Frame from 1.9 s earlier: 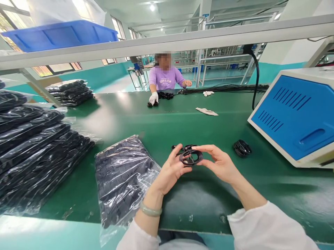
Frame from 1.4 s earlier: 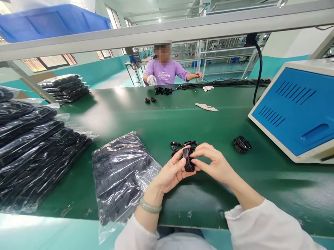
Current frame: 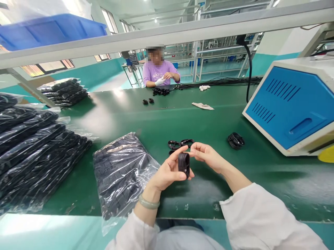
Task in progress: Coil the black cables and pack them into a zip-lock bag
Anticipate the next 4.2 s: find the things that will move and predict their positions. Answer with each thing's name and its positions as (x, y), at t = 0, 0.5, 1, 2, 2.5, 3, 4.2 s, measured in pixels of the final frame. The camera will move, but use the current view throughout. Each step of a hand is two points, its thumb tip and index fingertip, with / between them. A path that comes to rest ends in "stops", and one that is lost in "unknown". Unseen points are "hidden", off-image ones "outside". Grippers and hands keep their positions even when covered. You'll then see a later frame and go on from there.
coiled black cable: (184, 165) (186, 185) (185, 189) stops
coiled black cable: (172, 153) (177, 156) (176, 169) (170, 183) (170, 191) (174, 183) (176, 181)
left hand: (189, 182)/(189, 151) (189, 192)/(186, 168) (165, 172)/(174, 179) (181, 190)/(174, 170) (176, 197)/(172, 171) (186, 191)/(167, 160) (183, 185)/(176, 170)
right hand: (190, 150)/(192, 154) (178, 162)/(179, 155) (183, 169)/(177, 161) (181, 184)/(181, 186) (180, 182)/(188, 189) (184, 164)/(181, 165) (184, 164)/(179, 157)

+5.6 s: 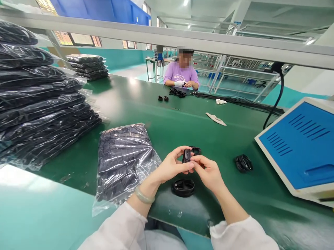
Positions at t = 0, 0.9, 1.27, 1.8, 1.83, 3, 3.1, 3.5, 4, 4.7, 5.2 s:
coiled black cable: (186, 158) (189, 166) (190, 166) (189, 158) (190, 158) (190, 158) (189, 159) (188, 157) (187, 155) (184, 153) (183, 166)
left hand: (196, 165)/(193, 150) (190, 168)/(199, 155) (190, 169)/(198, 154) (198, 170)/(188, 140) (197, 169)/(189, 142) (194, 169)/(195, 147) (194, 171)/(195, 145) (190, 164)/(192, 145) (189, 162)/(189, 143) (188, 153)/(185, 143) (185, 159)/(186, 157)
right hand: (190, 162)/(190, 163) (189, 171)/(183, 166) (193, 172)/(185, 166) (194, 155)/(191, 151) (195, 154)/(192, 150) (193, 163)/(191, 162) (193, 164)/(191, 163) (197, 163)/(195, 163) (196, 161)/(196, 165) (204, 150)/(204, 147) (198, 150)/(199, 145)

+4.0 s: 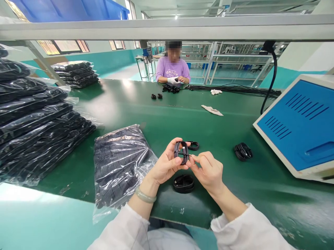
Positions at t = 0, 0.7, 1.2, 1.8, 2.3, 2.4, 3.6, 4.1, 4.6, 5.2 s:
coiled black cable: (181, 153) (179, 151) (181, 163) hidden hidden hidden hidden hidden hidden hidden
coiled black cable: (193, 146) (193, 146) (194, 143) (181, 152) (183, 155) (184, 156) (185, 161) (186, 156) (189, 156) (182, 154)
left hand: (182, 160)/(182, 140) (183, 151)/(179, 140) (182, 156)/(183, 154) (181, 150)/(186, 144) (190, 166)/(188, 149) (190, 166)/(188, 149) (186, 168)/(191, 152) (192, 169)/(190, 143) (189, 159)/(193, 150) (192, 162)/(187, 144)
right hand: (192, 157)/(192, 161) (201, 145)/(201, 142) (194, 145)/(196, 140) (194, 155)/(191, 145) (190, 159)/(190, 162) (190, 160)/(190, 163) (191, 161)/(195, 163) (196, 146)/(195, 150) (195, 149)/(187, 144) (189, 159)/(188, 159)

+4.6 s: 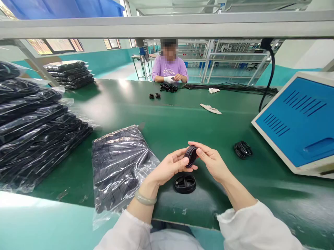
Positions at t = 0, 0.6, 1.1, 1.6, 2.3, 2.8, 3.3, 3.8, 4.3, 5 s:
coiled black cable: (190, 156) (184, 154) (184, 157) (183, 159) (193, 155) stops
coiled black cable: (151, 97) (151, 97) (151, 97) (151, 97) (151, 97) (151, 97) (149, 101) (147, 128) (149, 198) (150, 200)
left hand: (190, 160)/(193, 149) (193, 163)/(187, 144) (193, 167)/(188, 148) (184, 159)/(191, 146) (105, 195)/(137, 171) unknown
right hand: (196, 149)/(188, 144) (190, 159)/(189, 159) (193, 160)/(195, 165) (197, 147)/(195, 148) (187, 159)/(191, 152) (158, 114)/(158, 111) (145, 104)/(147, 103) (142, 126)/(148, 125) (160, 215)/(157, 212) (158, 209)/(154, 213)

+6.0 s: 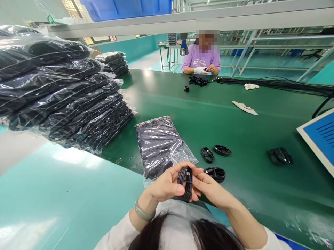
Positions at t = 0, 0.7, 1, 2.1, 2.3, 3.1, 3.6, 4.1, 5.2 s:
coiled black cable: (185, 183) (191, 174) (194, 176) (192, 174) (191, 177) (190, 176) (191, 176) (187, 171) (189, 170)
left hand: (184, 192)/(194, 167) (195, 193)/(191, 156) (193, 189)/(196, 161) (199, 192)/(194, 159) (199, 193)/(196, 167) (194, 189)/(200, 170) (200, 192)/(199, 168) (184, 170)/(194, 156) (189, 177)/(195, 160)
right hand: (189, 175)/(183, 182) (197, 168)/(191, 174) (200, 167)/(191, 173) (195, 175)/(196, 181) (195, 181)/(197, 188) (194, 187)/(197, 192) (198, 182)/(201, 189) (199, 168)/(195, 173) (193, 174)/(191, 173)

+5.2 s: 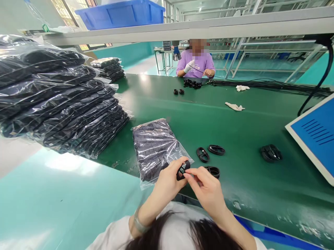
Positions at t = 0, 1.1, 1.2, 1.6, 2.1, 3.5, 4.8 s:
coiled black cable: (202, 154) (202, 154) (202, 154) (202, 154) (202, 154) (209, 141) (212, 166)
coiled black cable: (216, 150) (216, 150) (216, 150) (216, 150) (216, 150) (216, 142) (212, 162)
coiled black cable: (183, 170) (181, 169) (182, 170) (181, 176) (184, 171) (209, 168) (212, 170)
left hand: (185, 178)/(190, 160) (190, 180)/(188, 161) (192, 182)/(188, 161) (183, 185)/(189, 164) (189, 179)/(188, 161) (216, 181)/(212, 163) (181, 171)/(184, 162)
right hand: (188, 175)/(186, 174) (187, 172)/(188, 180) (190, 170)/(190, 179) (192, 174)/(188, 175) (195, 178)/(195, 172) (212, 149)/(211, 143) (215, 178)/(212, 163)

